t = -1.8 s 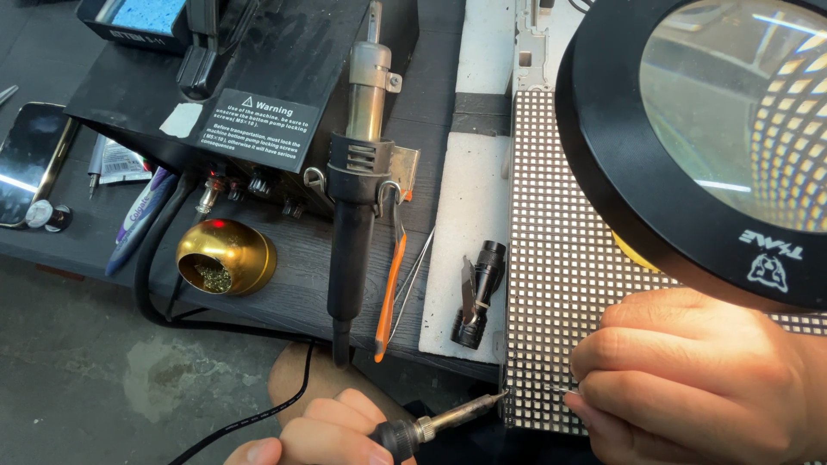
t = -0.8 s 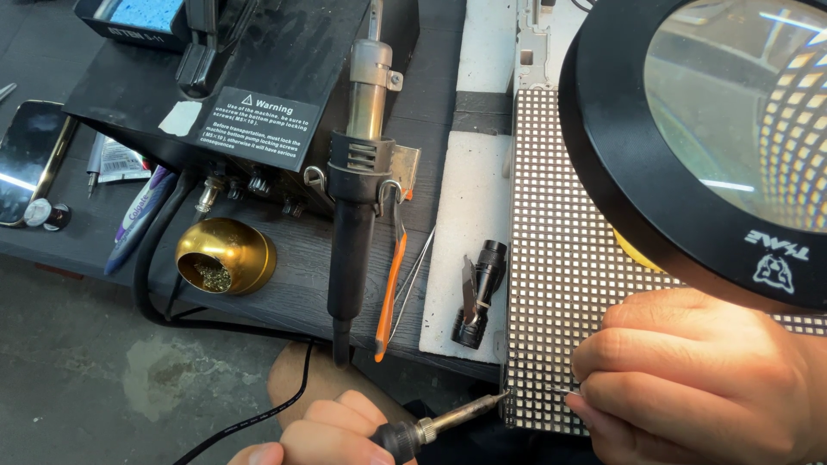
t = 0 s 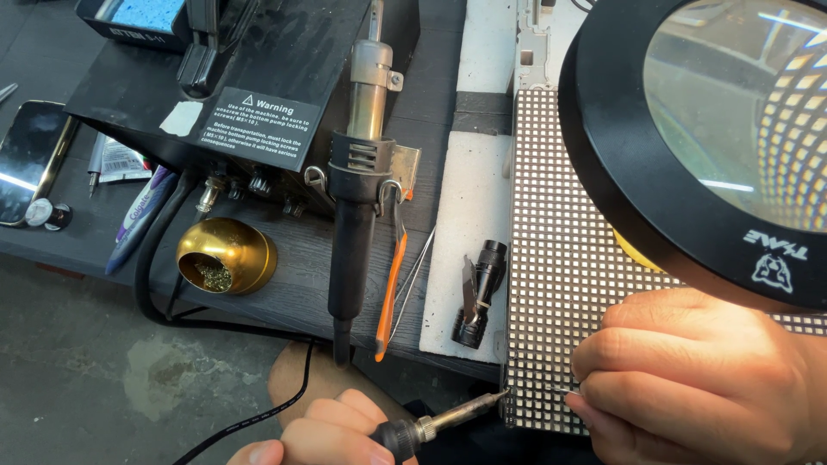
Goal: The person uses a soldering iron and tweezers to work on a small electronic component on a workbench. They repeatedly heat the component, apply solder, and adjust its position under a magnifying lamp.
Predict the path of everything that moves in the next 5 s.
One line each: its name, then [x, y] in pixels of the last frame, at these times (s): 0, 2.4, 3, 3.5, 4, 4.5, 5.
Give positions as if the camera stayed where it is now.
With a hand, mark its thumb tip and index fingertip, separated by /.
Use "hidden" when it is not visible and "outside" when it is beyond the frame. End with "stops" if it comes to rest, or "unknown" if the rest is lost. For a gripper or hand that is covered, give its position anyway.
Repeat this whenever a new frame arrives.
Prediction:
black soldering iron: [401, 438] [393, 446] [400, 440] [394, 442] [374, 442] [109, 422] outside
left hand: outside/[280, 441] [349, 455]/[367, 456] outside/[290, 441] [339, 458]/[300, 432] [304, 459]/outside outside unknown
right hand: [572, 399]/[600, 400] [573, 405]/[584, 401] [576, 409]/[576, 396] [574, 410]/[571, 395] [573, 437]/[586, 417] outside outside/[714, 444]

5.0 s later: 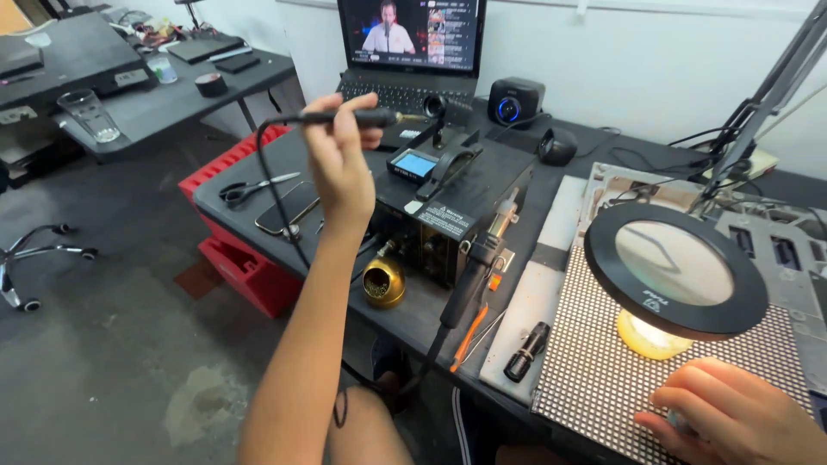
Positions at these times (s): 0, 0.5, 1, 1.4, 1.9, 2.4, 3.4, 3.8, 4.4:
black soldering iron: [359, 118] [421, 104] stops
curved black tweezers: [526, 341] [526, 341] [524, 330] [522, 321] [592, 398] [612, 414] [611, 413] [608, 410] [589, 406]
round yellow flux tub: [653, 332] [653, 332] [654, 328] [630, 351] [633, 356] [635, 360] [633, 358] stops
blue solder wire spool: [680, 421] [691, 401] stops
left hand: [344, 119]/[345, 105] [418, 107]/[423, 96] [541, 326]/[546, 301] [545, 303]/[547, 294] [620, 336]/[619, 333] [635, 346]/[643, 346] [637, 341]/[643, 344] [636, 339]/[642, 343] [611, 346]/[616, 346]
right hand: [641, 431]/[659, 413] [698, 380]/[736, 346] [659, 340]/[662, 296] [638, 380]/[658, 361] [638, 362]/[638, 300] [641, 366]/[642, 304] [638, 367]/[641, 306] [635, 371]/[640, 307] [632, 375]/[637, 309]

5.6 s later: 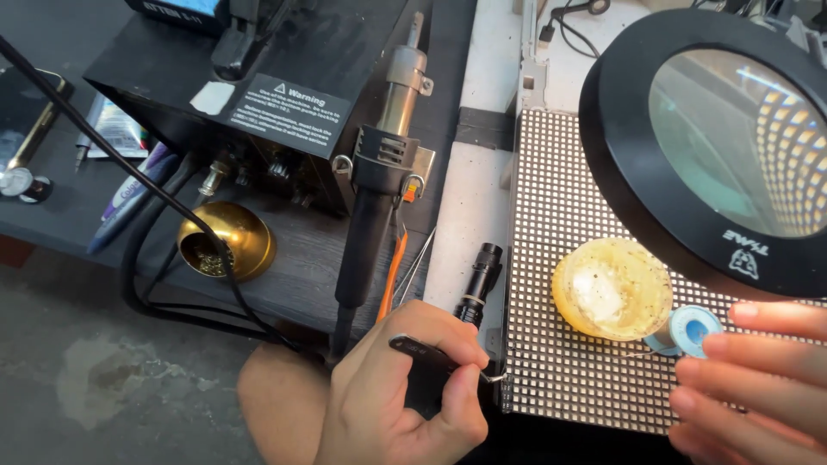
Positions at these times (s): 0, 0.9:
curved black tweezers: [442, 360] outside
right hand: [674, 440]/[681, 397] outside

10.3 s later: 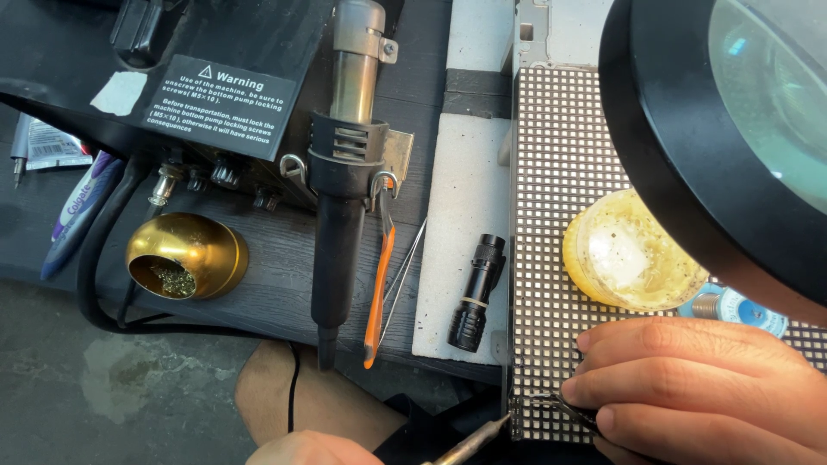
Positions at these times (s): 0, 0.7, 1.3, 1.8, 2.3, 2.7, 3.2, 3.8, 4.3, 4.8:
black soldering iron: [433, 461] outside outside hidden outside outside outside outside hidden hidden
curved black tweezers: [588, 417] [608, 451] outside [797, 397] outside outside outside outside outside outside
round yellow flux tub: [633, 252] [633, 252] [633, 252] [633, 252] [633, 252] [633, 252] [633, 252] [617, 304] [634, 377] [637, 387]
left hand: [393, 351]/[404, 366] outside unknown
right hand: [598, 457]/[599, 425] outside/[601, 445] outside outside/[811, 402] unknown

